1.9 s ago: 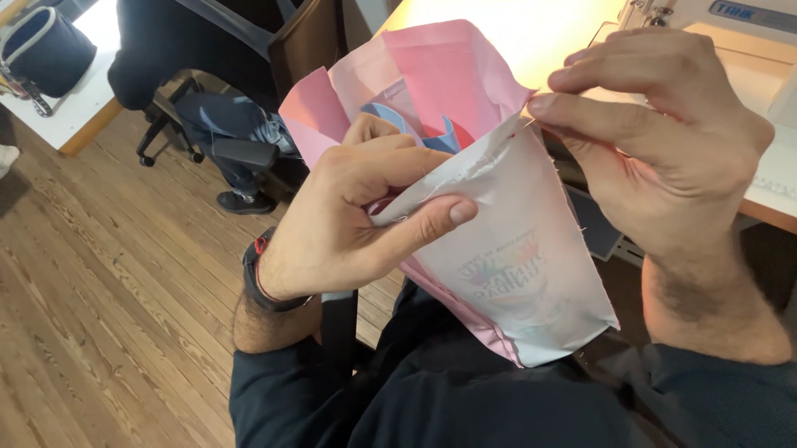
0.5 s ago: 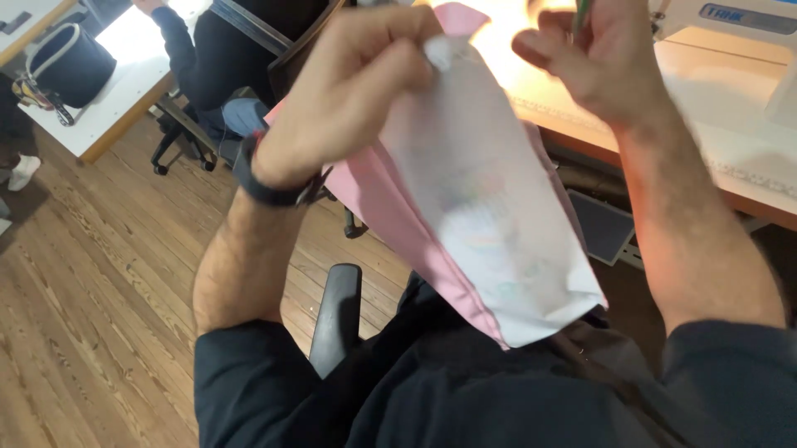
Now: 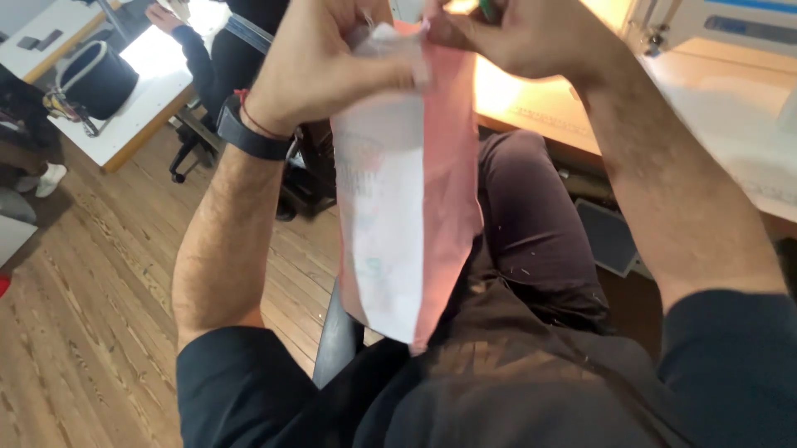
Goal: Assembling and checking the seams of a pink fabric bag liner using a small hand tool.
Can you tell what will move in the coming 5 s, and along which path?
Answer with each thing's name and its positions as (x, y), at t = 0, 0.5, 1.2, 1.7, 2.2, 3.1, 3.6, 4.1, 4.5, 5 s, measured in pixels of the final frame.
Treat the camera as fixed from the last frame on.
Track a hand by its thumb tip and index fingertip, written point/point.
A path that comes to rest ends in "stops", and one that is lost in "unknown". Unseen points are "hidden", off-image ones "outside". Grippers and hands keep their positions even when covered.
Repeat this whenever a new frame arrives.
pink and white fabric bag liner: (408, 187) (424, 240) (428, 220) (410, 227) (411, 235) (403, 227) (374, 206) (478, 197) (511, 217) (518, 188)
green-handled seam ripper: (489, 10) (572, 150) (535, 223) (497, 201) (482, 209) (534, 87) (499, 75) (548, 81) (588, 86) (586, 78)
left hand: (403, 48)/(392, 49) (458, 243)/(435, 205) (460, 256)/(431, 223) (455, 247)/(428, 219) (467, 244)/(437, 222) (412, 201)/(381, 183) (235, 119)/(252, 157) (282, 68)/(284, 111) (453, 120)/(440, 81) (439, 41)/(442, 52)
right hand: (435, 35)/(432, 29) (499, 177)/(493, 177) (531, 219)/(532, 192) (499, 207)/(515, 182) (490, 213)/(505, 193) (481, 119)/(476, 123) (472, 107)/(467, 93) unknown

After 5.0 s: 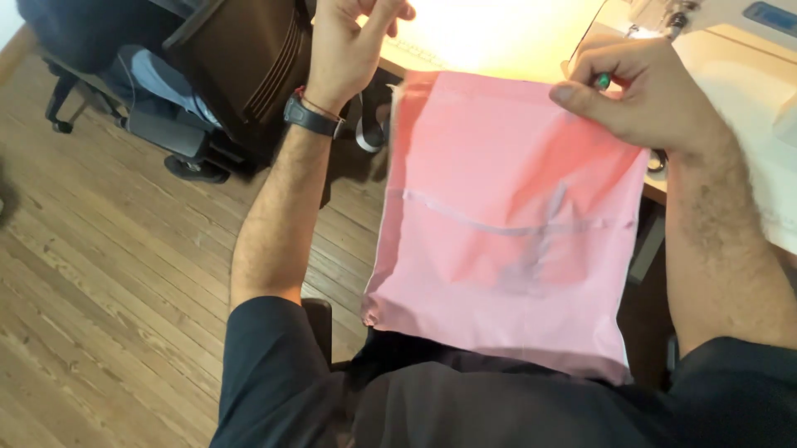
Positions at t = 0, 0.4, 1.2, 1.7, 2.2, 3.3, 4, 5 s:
pink and white fabric bag liner: (508, 221) (512, 196) (512, 188) (513, 189) (516, 191) (511, 189) (511, 189) (506, 184)
green-handled seam ripper: (603, 81) (583, 72) (562, 80) (507, 161) (502, 161) (503, 162) (503, 162) (602, 97)
left hand: outside/(409, 14) (459, 75)/(459, 36) (423, 58)/(411, 43) (385, 49)/(379, 44) (480, 93)/(470, 90) (363, 80)/(351, 78) (397, 92)/(386, 90) (453, 106)/(439, 76)
right hand: (559, 93)/(586, 106) (550, 81)/(569, 91) (531, 89)/(548, 89) (493, 167)/(493, 132) (484, 166)/(492, 134) (484, 165)/(492, 134) (485, 166)/(492, 137) (569, 106)/(583, 98)

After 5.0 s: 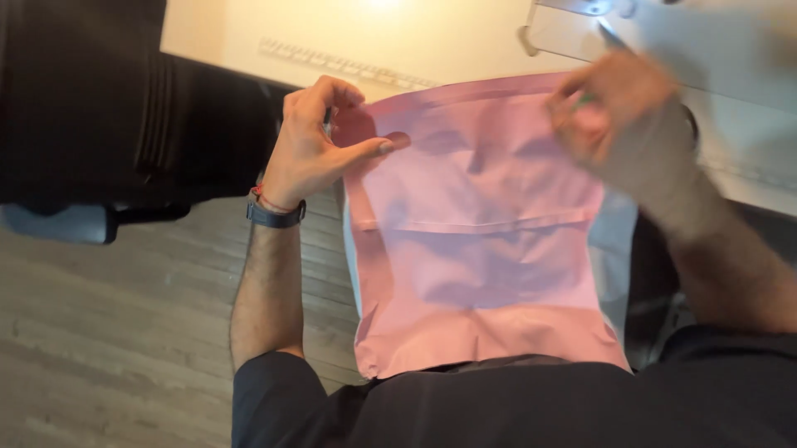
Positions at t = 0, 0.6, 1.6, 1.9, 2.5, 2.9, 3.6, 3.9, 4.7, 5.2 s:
pink and white fabric bag liner: (483, 224) (493, 230) (486, 229) (480, 222) (480, 221) (484, 222) (483, 224) (485, 222) (502, 260) outside
green-handled seam ripper: (585, 100) (577, 95) (547, 168) (583, 135) (561, 169) (575, 163) (735, 77) (751, 93) (763, 106) (763, 106)
left hand: (394, 146)/(364, 107) (488, 144)/(480, 100) (451, 176)/(465, 174) (446, 182)/(461, 184) (450, 182)/(463, 187) (448, 183)/(464, 186) (451, 179)/(461, 181) (454, 180)/(465, 181) (561, 376)/(522, 341) outside
right hand: (544, 115)/(560, 102) (552, 130)/(573, 89) (555, 180)/(568, 170) (575, 169)/(589, 153) (573, 177)/(590, 159) (582, 164)/(597, 149) (742, 122)/(745, 109) (737, 142)/(746, 124) (630, 294)/(645, 310) outside

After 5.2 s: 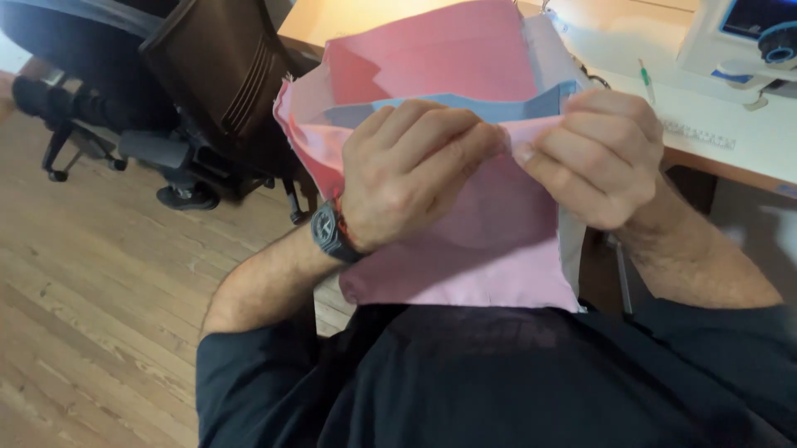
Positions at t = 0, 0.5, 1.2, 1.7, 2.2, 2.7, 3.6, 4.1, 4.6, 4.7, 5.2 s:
pink and white fabric bag liner: (448, 162) (442, 171) (444, 184) (440, 179) (434, 176) (431, 172) (430, 173) (431, 173) (434, 172) (435, 172) (446, 172)
left hand: (489, 146)/(495, 128) (175, 130)/(157, 97) (360, 149)/(362, 141) (398, 225)/(390, 194) (426, 229)/(413, 221) (426, 221)/(437, 201) (403, 226)/(405, 205) (401, 225)/(411, 208) (174, 166)/(166, 135) (170, 179)/(113, 135) (354, 192)/(356, 191)
right hand: (514, 140)/(522, 142) (516, 184)/(527, 183) (521, 228)/(524, 236) (528, 226)/(529, 225) (484, 214)/(475, 204) (470, 208)/(490, 205) (462, 229)/(483, 212) (463, 216)/(480, 206) (470, 213)/(485, 209) (471, 209)/(478, 207) (519, 216)/(531, 198)

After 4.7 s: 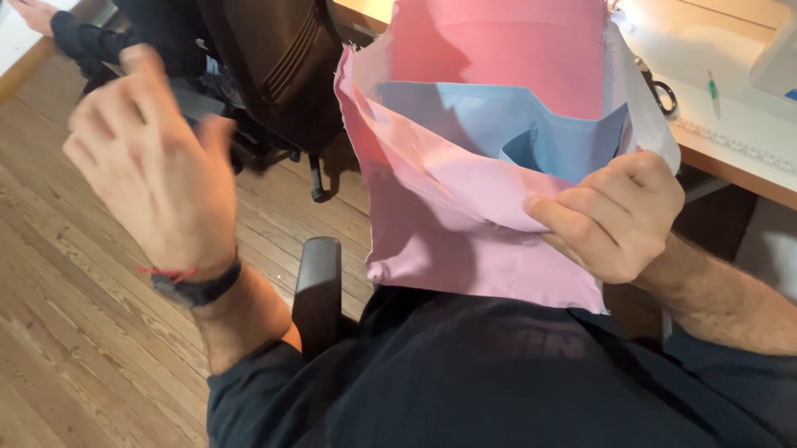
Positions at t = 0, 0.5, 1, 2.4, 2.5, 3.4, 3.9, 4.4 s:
pink and white fabric bag liner: (498, 156) (508, 158) (512, 159) (501, 163) (505, 167) (511, 167) (515, 159) (519, 159)
left hand: (231, 127)/(188, 72) (412, 165)/(415, 164) (427, 201)/(427, 216) (416, 224)/(412, 243) (417, 222)/(414, 240) (469, 223)/(498, 201) (467, 223)/(492, 207) (229, 137)/(224, 120)
right hand: (529, 198)/(540, 196) (572, 214)/(589, 196) (564, 244)/(570, 146) (550, 148)/(555, 97) (551, 184)/(565, 121) (526, 189)/(526, 182) (519, 189)/(525, 176) (526, 187)/(530, 177)

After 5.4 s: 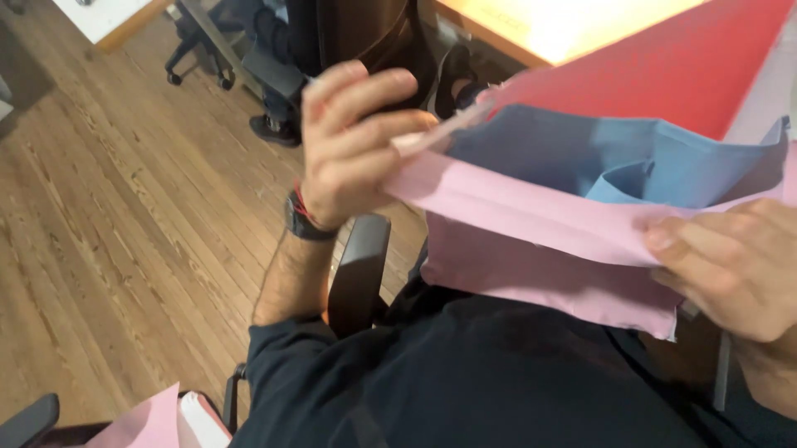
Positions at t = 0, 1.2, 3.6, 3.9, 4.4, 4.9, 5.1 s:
pink and white fabric bag liner: (592, 180) (570, 175) (611, 213) (619, 189) (654, 116) (532, 36) (540, 130)
left hand: (422, 138)/(392, 155) (444, 158)/(432, 160) (445, 243)/(449, 247) (466, 207)/(437, 225) outside (613, 25)/(624, 16) (582, 141)/(618, 113)
right hand: (639, 266)/(656, 235) (510, 248)/(506, 245) (592, 227)/(593, 144) (552, 118)/(558, 117) unknown

